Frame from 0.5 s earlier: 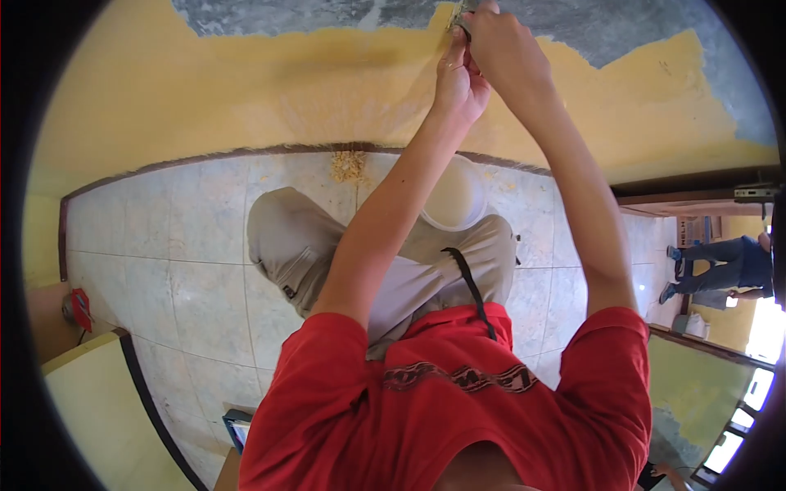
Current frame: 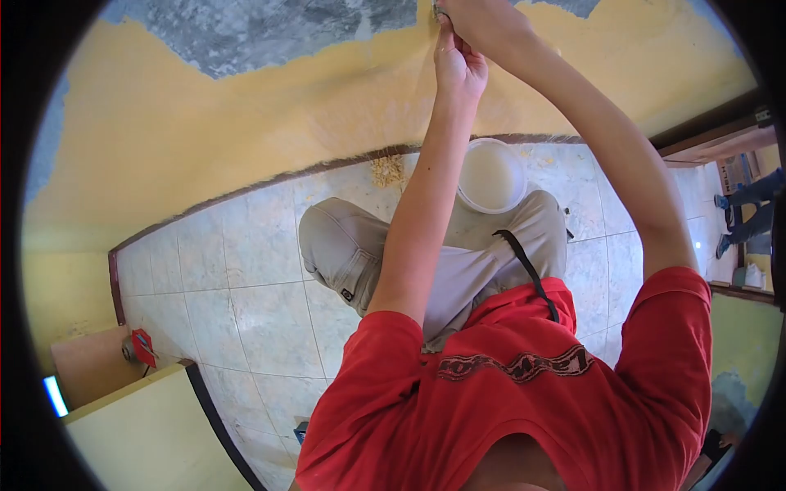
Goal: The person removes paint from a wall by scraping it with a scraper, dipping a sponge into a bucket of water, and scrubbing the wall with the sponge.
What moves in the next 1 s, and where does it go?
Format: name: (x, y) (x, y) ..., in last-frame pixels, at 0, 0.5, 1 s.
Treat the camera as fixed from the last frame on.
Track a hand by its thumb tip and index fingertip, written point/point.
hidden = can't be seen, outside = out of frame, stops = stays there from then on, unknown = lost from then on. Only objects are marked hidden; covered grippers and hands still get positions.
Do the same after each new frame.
left hand: (437, 19)/(451, 12) (430, 23)/(444, 12) (418, 22)/(433, 14)
right hand: (458, 12)/(464, 11) (441, 6)/(464, 10) (440, 22)/(451, 18)

